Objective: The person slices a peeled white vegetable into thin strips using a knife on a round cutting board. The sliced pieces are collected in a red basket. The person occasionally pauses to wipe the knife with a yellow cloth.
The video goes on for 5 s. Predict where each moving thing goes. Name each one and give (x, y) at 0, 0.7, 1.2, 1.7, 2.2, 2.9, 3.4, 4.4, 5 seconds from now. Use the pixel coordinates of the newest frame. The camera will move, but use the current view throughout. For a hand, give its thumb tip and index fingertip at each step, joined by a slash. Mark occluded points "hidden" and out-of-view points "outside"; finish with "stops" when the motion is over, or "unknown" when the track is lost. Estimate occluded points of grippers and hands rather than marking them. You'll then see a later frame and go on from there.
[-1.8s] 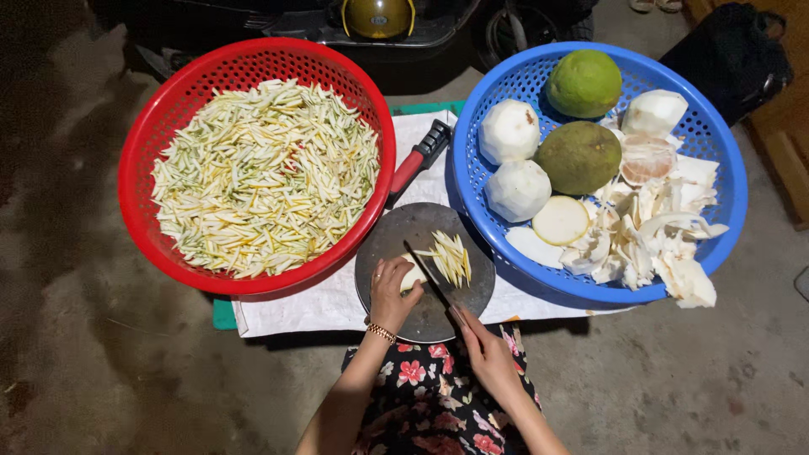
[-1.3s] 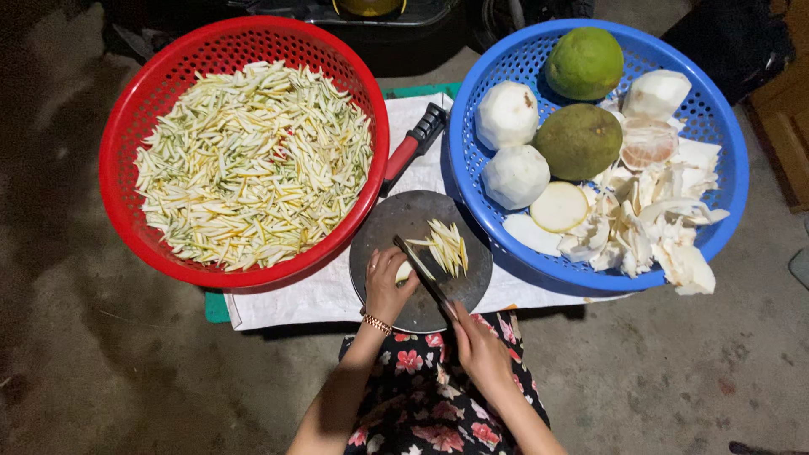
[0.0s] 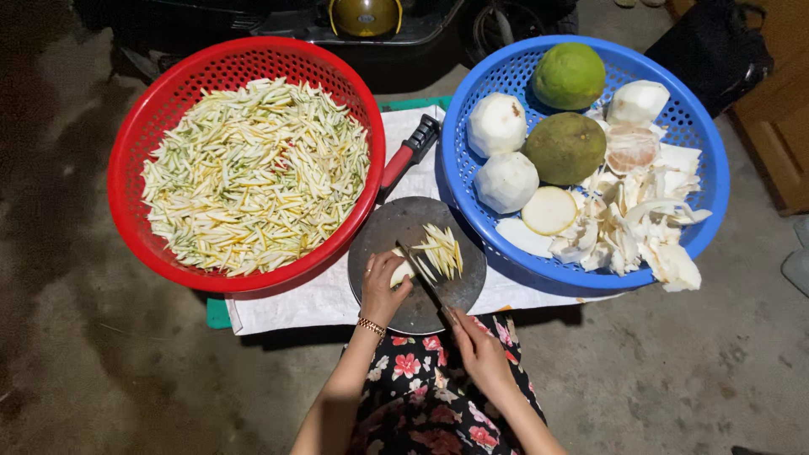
dark-bladed kitchen knife: (429, 284) (415, 267) (431, 296) (429, 279) (416, 274) (429, 294) (423, 278) (427, 294) (416, 271)
right hand: (455, 326)/(455, 306) (439, 305)/(440, 284) (459, 343)/(461, 316) (456, 320)/(454, 301) (439, 320)/(443, 295) (459, 345)/(461, 319) (450, 317)/(448, 299) (453, 340)/(456, 318) (437, 309)/(437, 289)

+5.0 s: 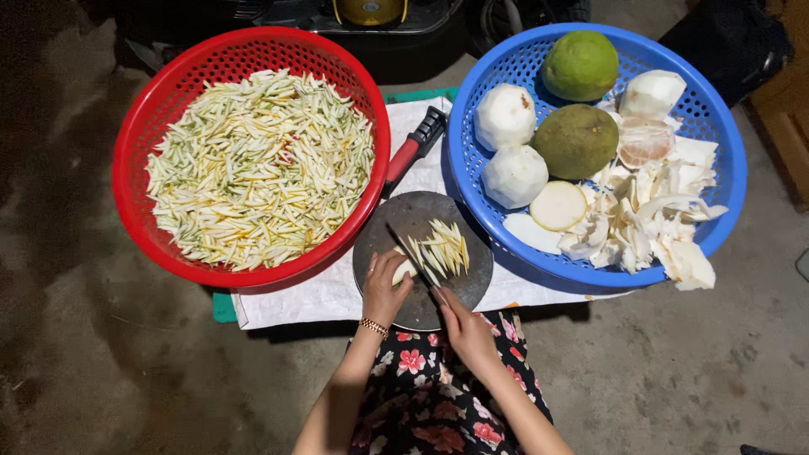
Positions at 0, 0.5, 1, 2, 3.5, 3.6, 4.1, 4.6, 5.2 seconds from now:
dark-bladed kitchen knife: (421, 267) (432, 290) (431, 277) (435, 291) (422, 274) (419, 269) (430, 276) (442, 280) (451, 262)
small bunch of sliced peel strips: (444, 249) (444, 249) (444, 249) (444, 249) (444, 249) (444, 249) (444, 249) (449, 247) (460, 243)
right hand: (442, 306)/(442, 285) (457, 340)/(461, 313) (458, 317)/(454, 296) (462, 332)/(464, 311) (449, 318)/(452, 291) (441, 308)/(444, 284) (451, 311)/(452, 290) (467, 315)/(468, 298) (472, 304)/(457, 300)

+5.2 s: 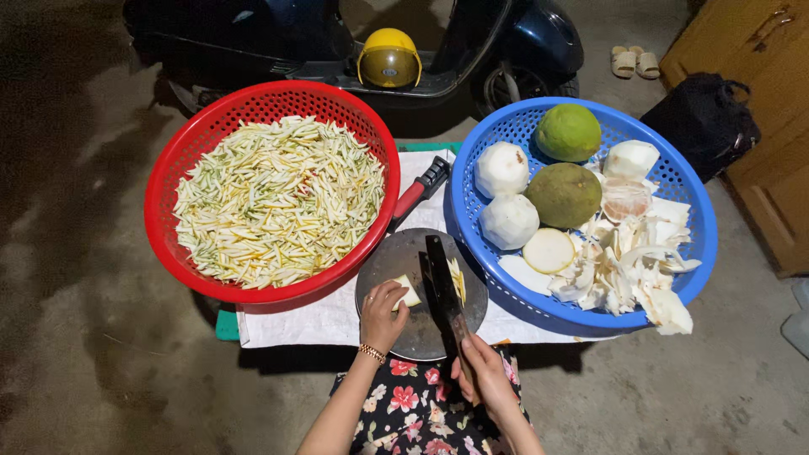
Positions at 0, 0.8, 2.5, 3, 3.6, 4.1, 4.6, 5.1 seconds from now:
dark-bladed kitchen knife: (447, 297) (437, 303) (506, 324) (479, 330) (440, 315) (444, 328) (461, 328) (432, 305)
red and black knife sharpener: (418, 191) (418, 191) (412, 217) (393, 344) (404, 342) stops
left hand: (407, 295)/(410, 282) (407, 293)/(405, 278) (413, 237)/(398, 200) (384, 369)/(392, 345) (401, 363)/(414, 341) stops
right hand: (465, 339)/(452, 335) (454, 358)/(465, 328) (492, 367)/(507, 331) (487, 389)/(499, 354) (463, 371)/(464, 340) (474, 392)/(470, 352) (488, 387)/(489, 352) (456, 359)/(455, 326)

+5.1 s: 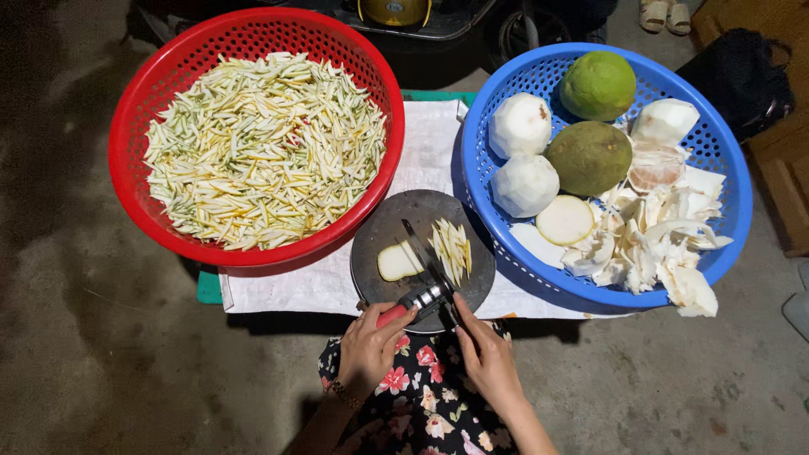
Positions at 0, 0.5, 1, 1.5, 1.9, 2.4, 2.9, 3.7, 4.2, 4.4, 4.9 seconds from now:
dark-bladed kitchen knife: (435, 273) (432, 274) (491, 330) (492, 306) (489, 322) (467, 316) (445, 310) (434, 304) (427, 289) (425, 280) (437, 311)
red and black knife sharpener: (404, 308) (408, 307) (404, 305) (422, 163) (435, 129) (427, 144) stops
white slab of pomelo peel: (399, 262) (399, 262) (399, 262) (399, 262) (399, 262) (400, 257) (409, 270) (400, 279) stops
left hand: (400, 333)/(413, 310) (400, 335)/(412, 311) (399, 328)/(409, 301) (436, 177)/(426, 137) (441, 137)/(455, 108) (404, 270)/(400, 253) (407, 288)/(409, 274) stops
right hand: (459, 330)/(460, 296) (459, 336)/(456, 299) (537, 403)/(537, 365) (505, 365)/(513, 327) (492, 351)/(500, 310) (459, 355)/(468, 314) (461, 377)/(469, 340) (465, 364)/(467, 332) (451, 347)/(453, 314) (451, 330)/(451, 301) (465, 369)/(467, 334)

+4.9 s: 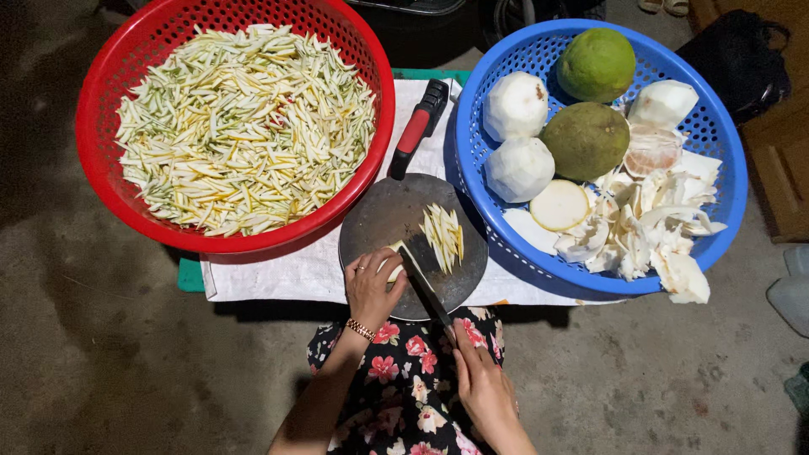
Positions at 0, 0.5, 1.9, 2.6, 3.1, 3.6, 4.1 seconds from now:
dark-bladed kitchen knife: (429, 297) (428, 285) (423, 267) (413, 269) (422, 273) (425, 294) (422, 272)
right hand: (456, 355)/(458, 321) (455, 337)/(456, 309) (447, 315)/(447, 292) (440, 318)/(441, 290) (453, 318)/(451, 294) (455, 350)/(457, 318) (447, 317)/(445, 293)

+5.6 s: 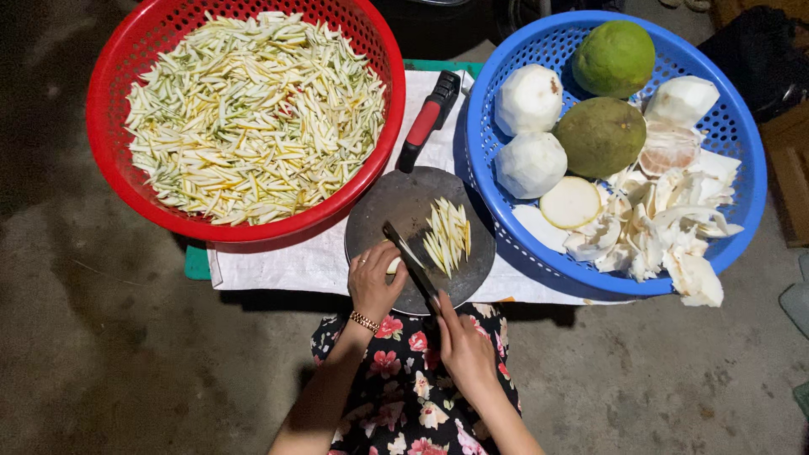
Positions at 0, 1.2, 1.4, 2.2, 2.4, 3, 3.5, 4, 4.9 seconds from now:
dark-bladed kitchen knife: (416, 268) (426, 267) (426, 289) (425, 285) (444, 273) (427, 287) (425, 290) (419, 285) (421, 293)
right hand: (442, 325)/(444, 294) (452, 316)/(451, 294) (455, 343)/(456, 312) (453, 331)/(452, 305) (467, 324)/(467, 300) (455, 340)/(457, 312) (454, 343)/(453, 313) (450, 336)/(450, 307) (452, 349)/(452, 317)

